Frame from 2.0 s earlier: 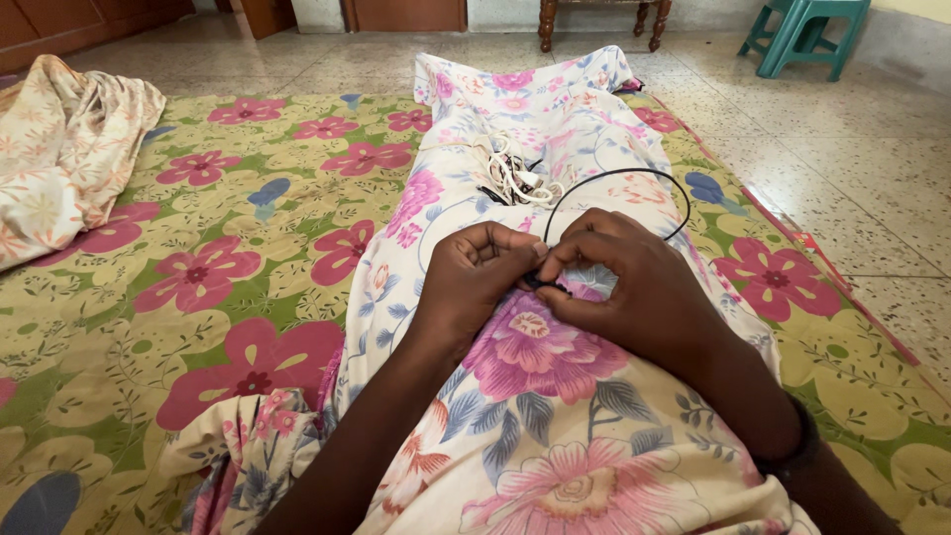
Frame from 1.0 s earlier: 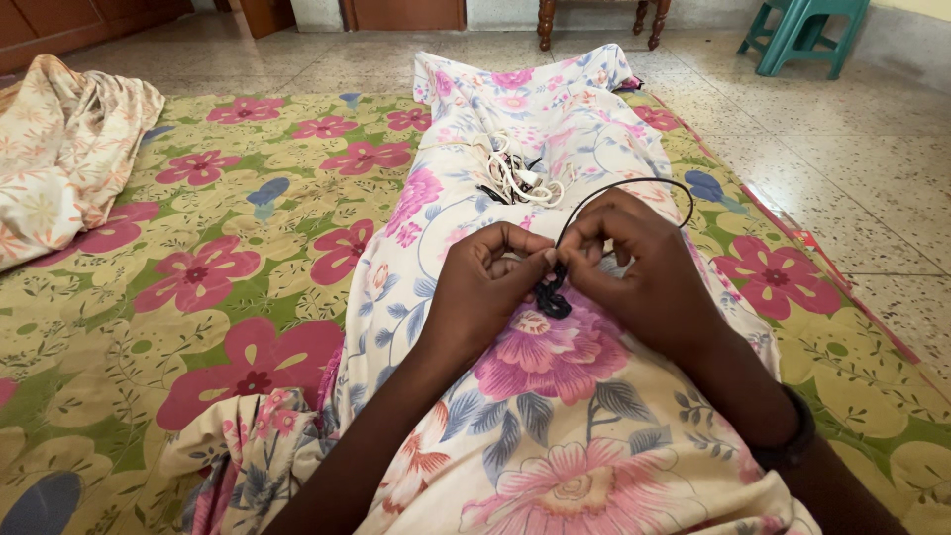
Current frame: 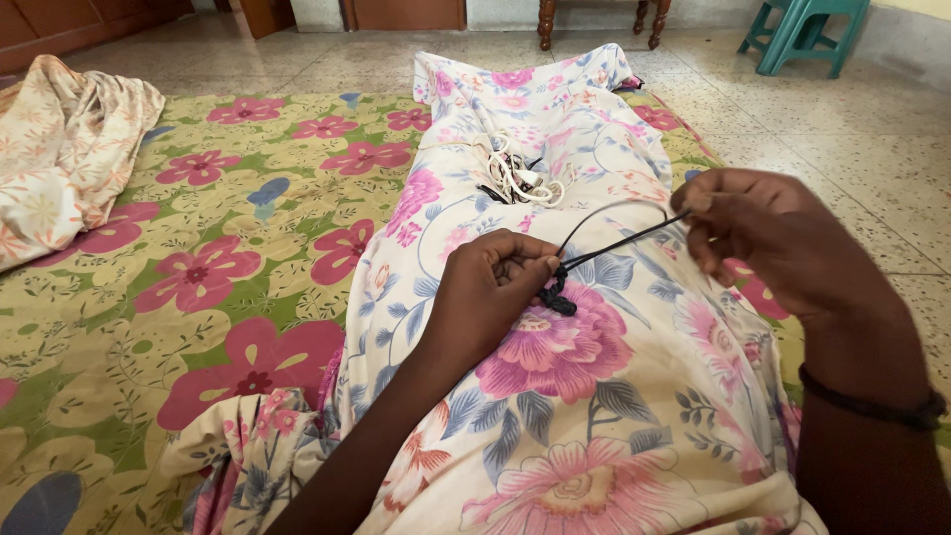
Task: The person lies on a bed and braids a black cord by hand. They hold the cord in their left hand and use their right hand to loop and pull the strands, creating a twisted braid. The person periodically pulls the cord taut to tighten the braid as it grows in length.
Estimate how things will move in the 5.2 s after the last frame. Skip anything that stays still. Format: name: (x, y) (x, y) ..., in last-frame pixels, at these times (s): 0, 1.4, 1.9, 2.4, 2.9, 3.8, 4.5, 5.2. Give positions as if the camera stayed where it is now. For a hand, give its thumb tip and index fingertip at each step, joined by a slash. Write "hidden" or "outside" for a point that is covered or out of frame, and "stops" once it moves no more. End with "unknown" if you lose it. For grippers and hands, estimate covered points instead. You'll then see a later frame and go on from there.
left hand: (553, 266)/(558, 257) (558, 272)/(563, 262) (557, 279)/(559, 270) (545, 256)/(557, 239) (545, 256)/(556, 245) (551, 263)/(559, 235) (552, 262)/(560, 246) (553, 261)/(568, 244)
right hand: (704, 201)/(691, 233) (883, 239)/(892, 233) (624, 265)/(615, 224) (573, 279)/(578, 279) (574, 275)/(570, 256) (574, 297)/(577, 283) (566, 327)/(571, 320) (600, 252)/(654, 281)

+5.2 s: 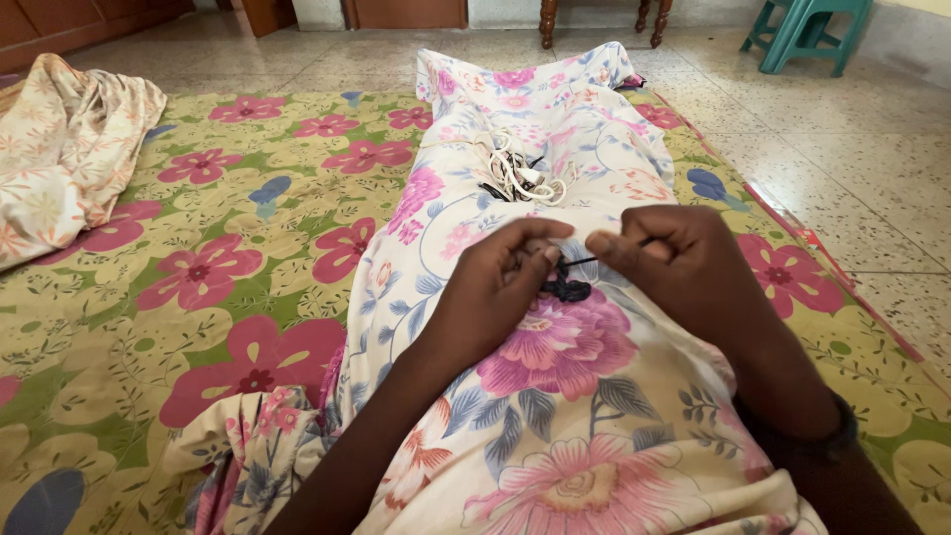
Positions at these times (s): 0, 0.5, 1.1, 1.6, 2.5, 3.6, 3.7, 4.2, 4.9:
black braided cord: (563, 282) (591, 297) (601, 301) (607, 303) (554, 239) (540, 246) (540, 247) (547, 240) (555, 272)
left hand: (551, 259)/(566, 241) (576, 284)/(592, 275) (594, 301)/(598, 282) (595, 310)/(586, 282) (540, 245)/(545, 214) (516, 234)/(527, 215) (519, 238)/(535, 215) (533, 249)/(542, 218) (540, 257)/(543, 233)
right hand: (598, 250)/(652, 278) (642, 207)/(680, 245) (641, 198)/(690, 240) (605, 211)/(656, 249) (574, 267)/(568, 219) (574, 246)/(557, 244) (577, 247)/(558, 240) (563, 267)/(568, 253) (572, 242)/(575, 282)

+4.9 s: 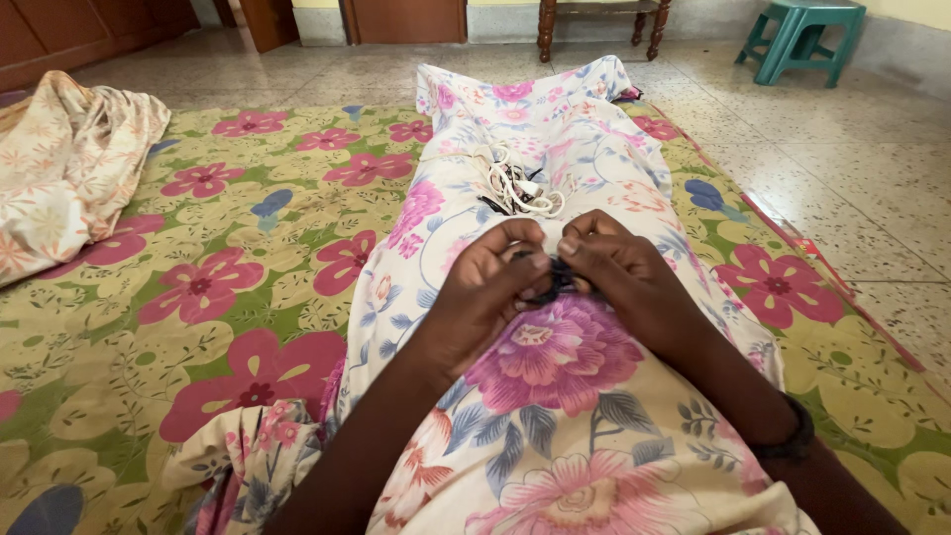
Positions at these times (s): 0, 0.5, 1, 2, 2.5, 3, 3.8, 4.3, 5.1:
black braided cord: (554, 276) (524, 247) (516, 245) (570, 301) (580, 299) (593, 297) (583, 274) stops
left hand: (540, 262)/(542, 238) (523, 238)/(521, 230) (504, 229)/(495, 220) (569, 286)/(563, 295) (581, 303)/(603, 284) (585, 317)/(619, 275) (566, 281)/(586, 257) stops
right hand: (571, 246)/(575, 286) (580, 245)/(587, 284) (634, 220)/(596, 260) (876, 166)/(813, 214) (703, 169)/(682, 185) (667, 178)/(645, 194) (686, 165)/(662, 163) (660, 177)/(635, 170) (648, 185)/(631, 187)

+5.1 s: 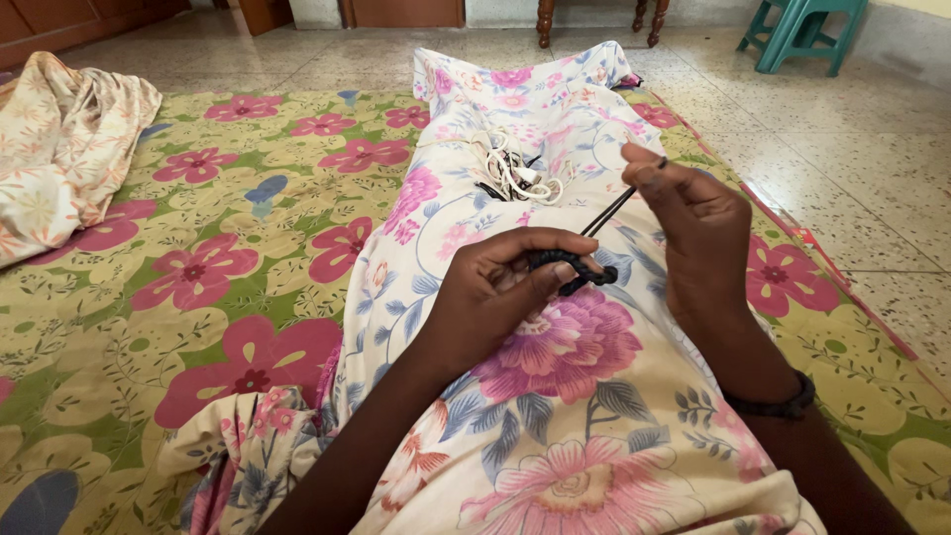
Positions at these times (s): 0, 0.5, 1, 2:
right hand: (650, 176)/(634, 177) (679, 168)/(666, 164) (662, 180)/(646, 182) (623, 208)/(604, 208)

